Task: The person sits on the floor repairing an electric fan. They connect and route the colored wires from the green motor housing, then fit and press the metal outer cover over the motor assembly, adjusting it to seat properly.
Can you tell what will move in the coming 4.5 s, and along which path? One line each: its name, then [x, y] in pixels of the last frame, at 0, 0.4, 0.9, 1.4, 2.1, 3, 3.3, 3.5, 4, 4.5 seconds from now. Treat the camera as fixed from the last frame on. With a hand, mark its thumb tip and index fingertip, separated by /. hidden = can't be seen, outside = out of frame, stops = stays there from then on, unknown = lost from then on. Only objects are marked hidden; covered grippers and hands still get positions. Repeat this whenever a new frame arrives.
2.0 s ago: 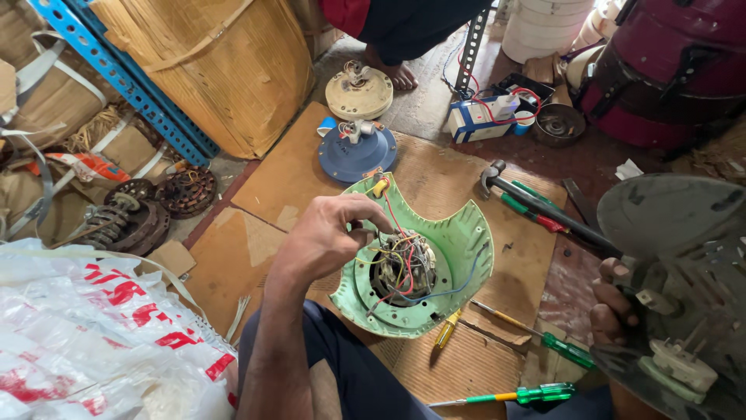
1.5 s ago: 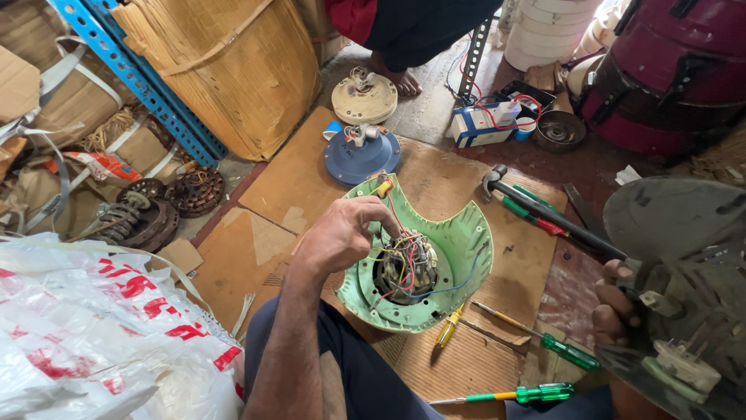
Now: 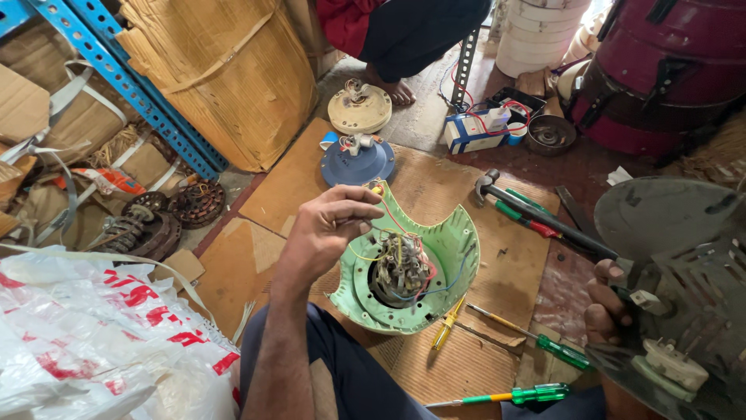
dark grey vented cover: [682, 294] [664, 282] [652, 276] [643, 276] [643, 274] [630, 261] [630, 259] [631, 260] [623, 265] [624, 266]
black wire: [380, 230] [373, 229] [364, 235] [368, 203] [371, 217] [370, 220] stops
left hand: [366, 229]/[381, 215] [359, 235]/[367, 223] [349, 239]/[369, 223] [342, 202]/[341, 193] [355, 222]/[360, 209] [364, 222]/[370, 209] [364, 231]/[380, 215] [366, 232]/[381, 217] [359, 227]/[370, 219] [356, 226]/[358, 218]
right hand: [649, 282]/[619, 279] [633, 271]/[605, 266] [623, 264]/[598, 264] [613, 265]/[588, 264] [612, 256]/[590, 261] [603, 251]/[579, 251] [606, 247]/[579, 250] [608, 247]/[584, 247] [598, 255]/[573, 252] [602, 257]/[573, 253]

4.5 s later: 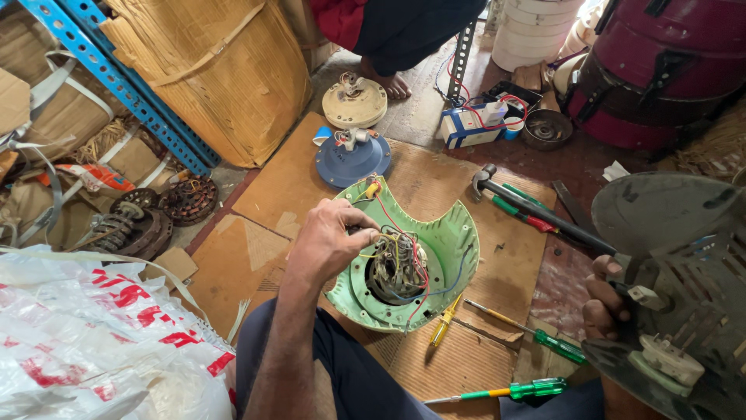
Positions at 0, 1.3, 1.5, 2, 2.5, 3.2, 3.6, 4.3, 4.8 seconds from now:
dark grey vented cover: [680, 289] [637, 244] [577, 236] [443, 190] [425, 192] [413, 210] [406, 218] [411, 199] [403, 199]
black wire: [385, 236] [341, 202] [352, 226] [271, 237] [267, 239] [271, 240] [275, 237] [284, 234] [288, 231]
left hand: [372, 237]/[374, 227] [342, 204]/[340, 197] [346, 238]/[351, 224] [279, 246]/[282, 234] [280, 247]/[285, 235] [279, 250]/[283, 235] [281, 244]/[283, 234] [287, 238]/[292, 228] [291, 235]/[295, 225]
right hand: [650, 277]/[618, 272] [614, 245]/[571, 239] [538, 215]/[501, 216] [425, 193]/[395, 200] [414, 195]/[381, 205] [381, 202]/[345, 210] [373, 204]/[335, 210] [409, 209]/[365, 226] [392, 209]/[353, 228]

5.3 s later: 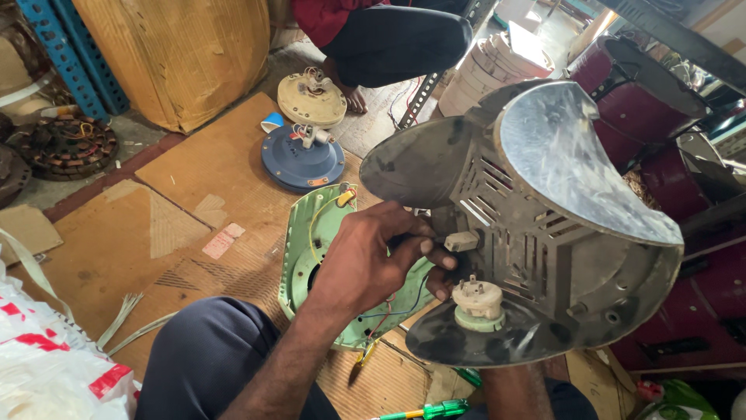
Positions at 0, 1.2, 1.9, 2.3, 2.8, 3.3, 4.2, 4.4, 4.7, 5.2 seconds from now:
dark grey vented cover: [530, 228] [529, 233] [524, 231] [524, 231] [526, 229] [513, 228] [537, 219] [544, 224] [550, 232] [563, 227]
black wire: [414, 237] [415, 241] [414, 240] [413, 237] [415, 238] [416, 238] [396, 215] stops
red wire: hidden hidden hidden hidden hidden hidden [374, 273] [374, 273] [374, 273] [413, 279]
left hand: [422, 243]/[426, 231] [422, 250]/[425, 234] [415, 251]/[419, 238] [416, 247]/[419, 233] [418, 247]/[420, 233] [414, 246]/[420, 233] [350, 184]/[357, 171] [314, 167]/[318, 159] [321, 186]/[325, 179] [383, 262]/[399, 256]
right hand: [526, 237]/[460, 232] [524, 237]/[463, 236] [513, 237]/[447, 239] [513, 232]/[448, 233] [510, 232]/[453, 240] [506, 230]/[446, 230] [497, 229]/[432, 233] [500, 229]/[438, 235] [500, 241]/[445, 242] [544, 241]/[484, 227]

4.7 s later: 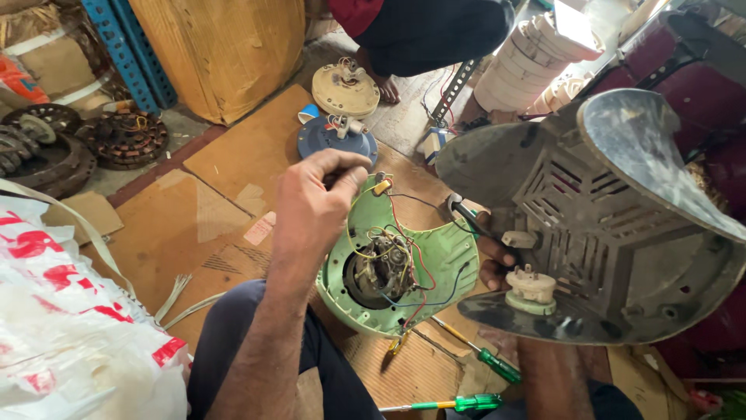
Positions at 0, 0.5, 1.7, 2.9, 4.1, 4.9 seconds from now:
dark grey vented cover: [600, 222] [614, 217] [641, 220] [600, 227] [528, 217] [522, 221]
red wire: [417, 251] [454, 263] [486, 196] [495, 227] [514, 249] [505, 256]
left hand: [362, 171]/[365, 164] [420, 248]/[437, 242] [426, 182]/[439, 165] [512, 247]/[515, 234] [499, 254]/[501, 199] [493, 257]/[503, 212]
right hand: [544, 230]/[484, 230] [592, 231]/[526, 215] [619, 235]/[550, 211] [602, 225]/[536, 208] [594, 215]/[531, 201] [584, 215]/[525, 204]

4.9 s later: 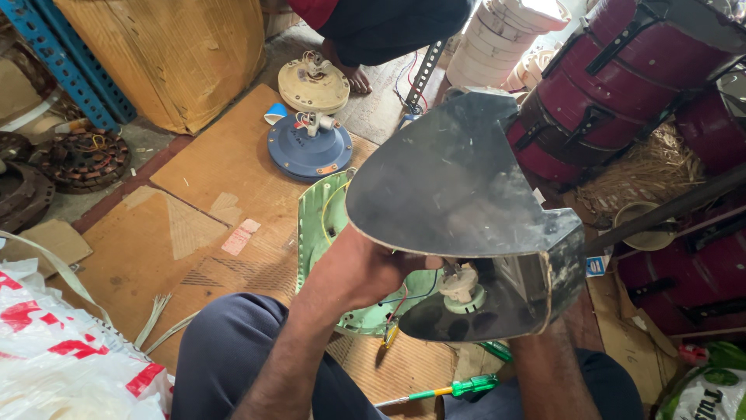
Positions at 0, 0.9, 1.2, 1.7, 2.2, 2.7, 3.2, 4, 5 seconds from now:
dark grey vented cover: [472, 218] [487, 200] [498, 200] [507, 194] [505, 195] [501, 198] [500, 200] [506, 196] [502, 212]
red wire: [443, 264] [428, 227] stops
thin brown wire: hidden [395, 299] [395, 299] [395, 299] [395, 299] [395, 299] [395, 299] [395, 299] [399, 321]
left hand: [435, 264]/[441, 216] [387, 224]/[398, 203] [336, 217]/[347, 206] [337, 217]/[343, 212] [368, 226]/[365, 222] [357, 211]/[354, 202] [347, 207]/[344, 199] [347, 202]/[349, 195] [388, 302]/[418, 302]
right hand: [531, 207]/[474, 200] [519, 200]/[465, 194] [514, 199]/[462, 194] [494, 202]/[446, 198] [500, 194]/[451, 190] [501, 190]/[455, 187] [496, 192]/[451, 190] [492, 194]/[452, 193] [499, 224]/[460, 221]

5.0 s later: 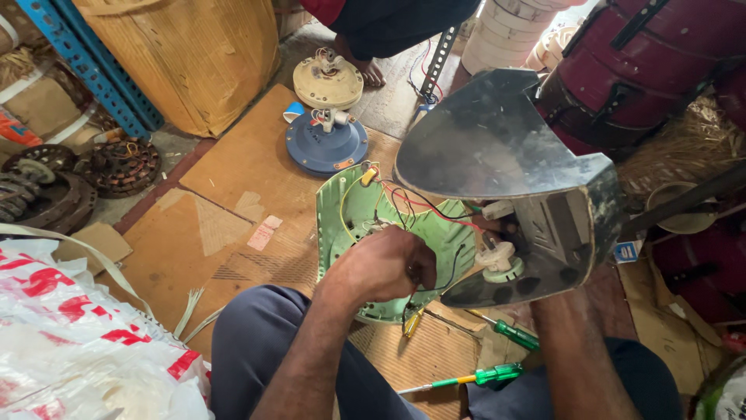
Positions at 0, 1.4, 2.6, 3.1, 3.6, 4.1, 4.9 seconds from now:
thin brown wire: [410, 299] [398, 193] [383, 191] [414, 220] [428, 226] [443, 246] [442, 252]
left hand: [402, 284]/[431, 282] [365, 182]/[374, 169] [362, 177]/[366, 173] [415, 226]/[427, 216] [431, 231]/[435, 215] [440, 252]/[442, 236] [437, 223]/[446, 205]
right hand: [511, 204]/[472, 204] [510, 187]/[475, 189] [508, 182]/[476, 185] unknown

